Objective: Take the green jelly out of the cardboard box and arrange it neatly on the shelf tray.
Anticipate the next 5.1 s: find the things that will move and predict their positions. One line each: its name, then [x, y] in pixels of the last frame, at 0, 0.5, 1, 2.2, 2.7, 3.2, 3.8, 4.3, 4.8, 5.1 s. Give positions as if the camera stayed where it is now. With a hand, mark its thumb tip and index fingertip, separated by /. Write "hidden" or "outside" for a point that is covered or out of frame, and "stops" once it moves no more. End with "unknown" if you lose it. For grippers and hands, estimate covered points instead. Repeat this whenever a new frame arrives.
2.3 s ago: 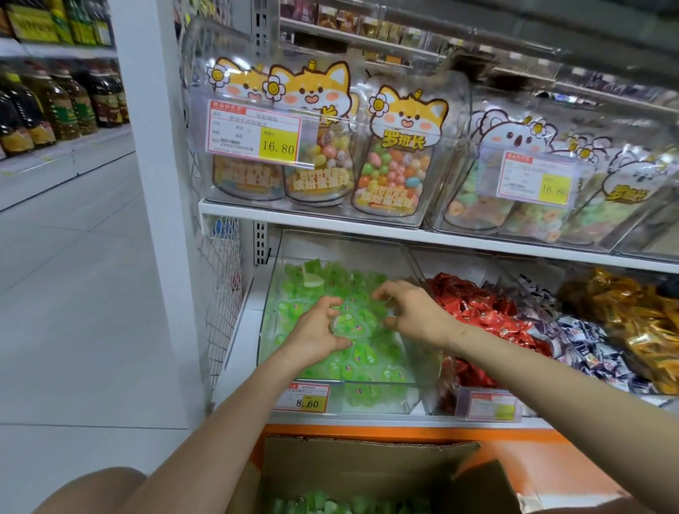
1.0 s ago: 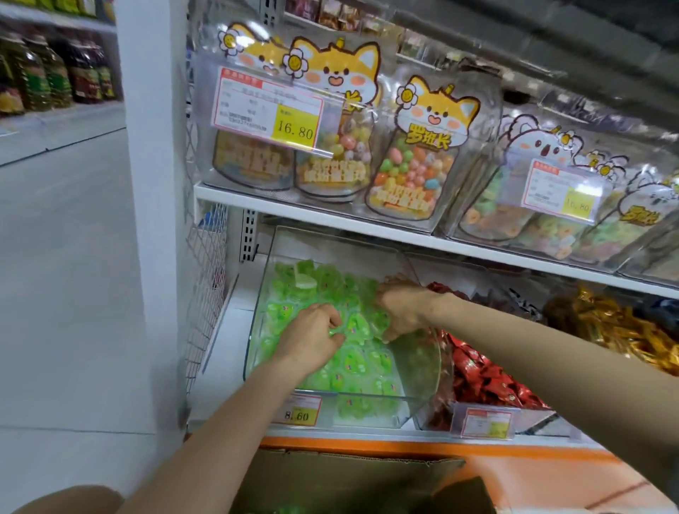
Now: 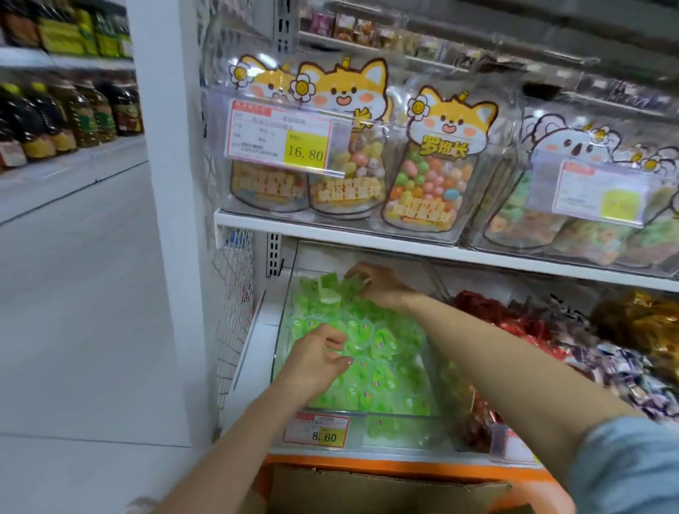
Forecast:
green jelly cup: [353, 285] [368, 288] [347, 362] [337, 340] hidden hidden hidden hidden hidden hidden
green jelly cup with white base: [329, 289] [329, 289] [329, 289] [329, 289] [330, 296] [353, 299] [362, 368] [351, 366] [335, 368] [341, 369]
left hand: [350, 354]/[344, 336] [342, 370]/[344, 360] [282, 354]/[290, 348] [302, 317]/[309, 312] [330, 323]/[336, 319] [348, 327]/[328, 295] [342, 377]/[351, 356] [329, 339]/[337, 326] [322, 374]/[331, 362] [322, 365]/[332, 358]
right hand: [355, 298]/[347, 276] [367, 279]/[376, 266] [348, 354]/[357, 349] [342, 344]/[343, 340] [328, 308]/[317, 286] [355, 301]/[354, 285] [380, 358]/[373, 361] [363, 368]/[371, 361] [346, 366]/[354, 364] [348, 356]/[361, 366]

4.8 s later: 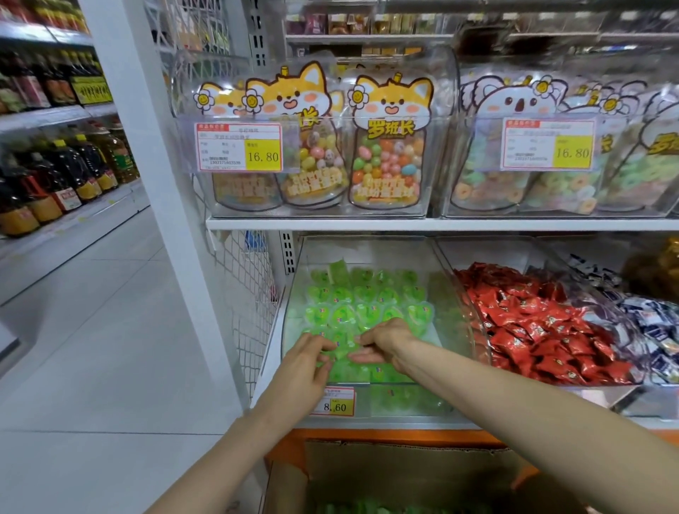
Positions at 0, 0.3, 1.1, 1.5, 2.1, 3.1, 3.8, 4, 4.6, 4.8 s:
green jelly cup: [338, 271] [338, 271] [336, 260] [356, 297] [370, 341] [384, 347] hidden hidden hidden hidden
left hand: [329, 353]/[337, 342] [328, 345]/[338, 338] [336, 300]/[334, 289] [372, 314]/[356, 286] [353, 340]/[346, 311] [357, 348]/[353, 323] outside outside outside outside
right hand: [357, 346]/[363, 343] [358, 336]/[369, 344] [340, 282]/[340, 255] [361, 307]/[362, 285] [376, 360]/[368, 317] [377, 356]/[370, 315] outside outside outside outside

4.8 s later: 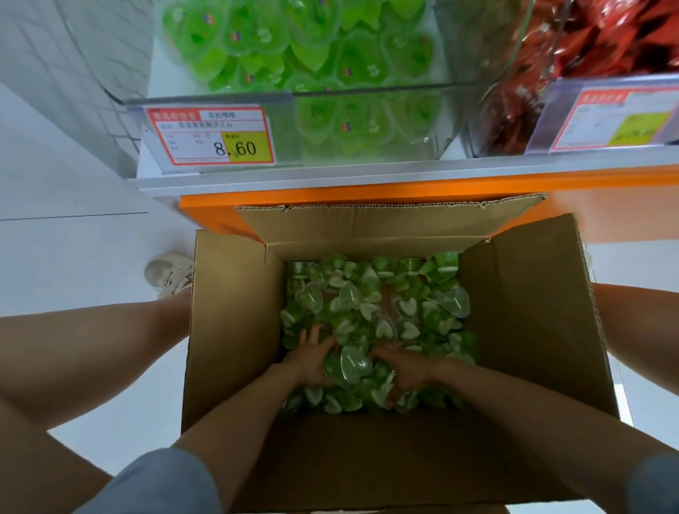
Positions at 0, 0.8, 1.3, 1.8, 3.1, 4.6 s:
green heart-shaped jelly cups: [337, 362] [344, 355] [381, 297] outside outside outside
handful of green jelly cups: [380, 371] [399, 336] [482, 273] [580, 19] outside outside
left hand: [339, 384]/[340, 340] [344, 376]/[345, 333] [383, 326]/[391, 260] outside outside outside
right hand: [387, 402]/[368, 359] [415, 354]/[386, 339] [491, 287]/[440, 242] [529, 96]/outside outside [362, 47]/outside

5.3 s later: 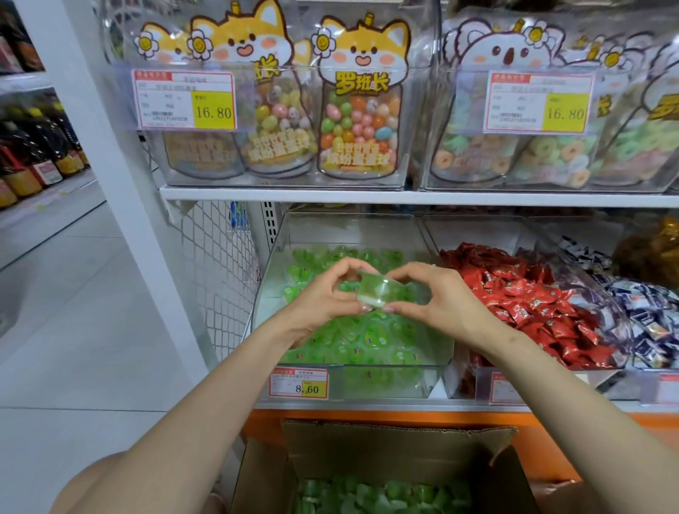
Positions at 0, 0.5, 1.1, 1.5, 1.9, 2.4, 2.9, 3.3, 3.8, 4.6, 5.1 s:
green heart-shaped jelly cups: [327, 284] [327, 284] [327, 284] [328, 285] [329, 286] [349, 275] [392, 288] [390, 286] [385, 293] [402, 314] [403, 315]
handful of green jelly cups: [379, 290] [382, 304] [389, 319] [382, 315] [379, 318] [378, 321] hidden hidden hidden hidden hidden
left hand: [369, 314]/[376, 274] [371, 321]/[375, 278] [366, 325]/[357, 295] [363, 316]/[358, 290] [342, 296]/[320, 267] [350, 282]/[348, 260] [385, 310]/[388, 283] [380, 285]/[393, 281] [374, 272]/[389, 298] [382, 320]/[381, 298] [375, 321]/[374, 302]
right hand: [380, 310]/[382, 278] [384, 332]/[364, 270] [384, 338]/[376, 291] [375, 336]/[376, 289] [371, 334]/[377, 290] [418, 276]/[414, 256] [399, 311]/[394, 260] [395, 325]/[387, 249] [385, 326]/[384, 264] [406, 337]/[393, 290] [402, 339]/[395, 289]

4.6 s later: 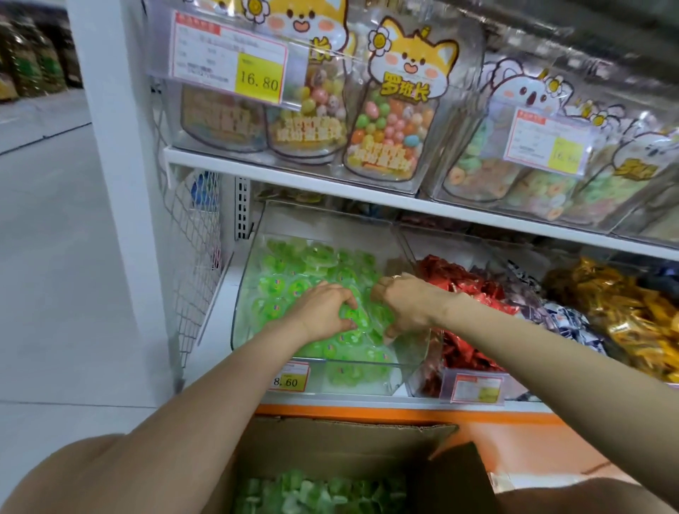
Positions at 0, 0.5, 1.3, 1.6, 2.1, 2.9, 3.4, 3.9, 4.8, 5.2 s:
green jelly cup: [321, 258] [321, 258] [331, 257] [381, 288] [398, 313] [393, 343] stops
green jelly cup: hidden hidden hidden hidden hidden [354, 245] [354, 245] [306, 231] [380, 292] [366, 334]
left hand: [359, 318]/[358, 297] [352, 319]/[351, 301] [312, 267]/[310, 271] [374, 294]/[371, 291] [390, 302]/[378, 305] [378, 347]/[376, 351] [371, 336]/[360, 339] [307, 294]/[304, 288] [357, 301]/[348, 291] [348, 315]/[347, 311]
right hand: [379, 336]/[369, 291] [375, 339]/[370, 290] [321, 268]/[336, 242] [364, 309]/[388, 278] [396, 335]/[382, 281] [380, 273]/[372, 259] [327, 269]/[317, 229] [291, 246]/[298, 236] [361, 291]/[357, 282] [366, 287]/[380, 292]

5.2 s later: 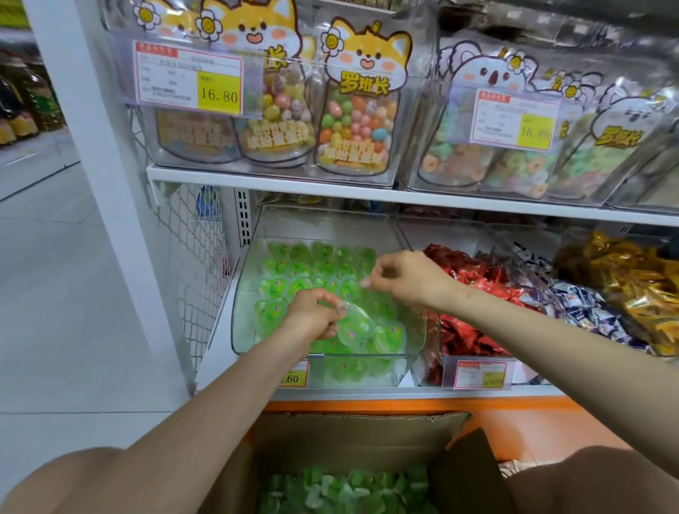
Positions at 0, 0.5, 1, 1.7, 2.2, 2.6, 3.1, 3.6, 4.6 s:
handful of green jelly cups: hidden hidden hidden hidden hidden hidden outside outside [359, 484]
handful of green jelly cups: hidden hidden hidden hidden hidden hidden outside outside [428, 480]
left hand: [346, 310]/[343, 306] [359, 322]/[339, 305] [363, 336]/[335, 340] [359, 342]/[359, 330] outside/[326, 511] outside outside outside outside/[382, 490]
right hand: [360, 282]/[375, 285] [383, 309]/[379, 297] [386, 325]/[390, 319] [389, 370]/[387, 359] outside/[377, 509] outside outside outside [439, 513]/[401, 464]

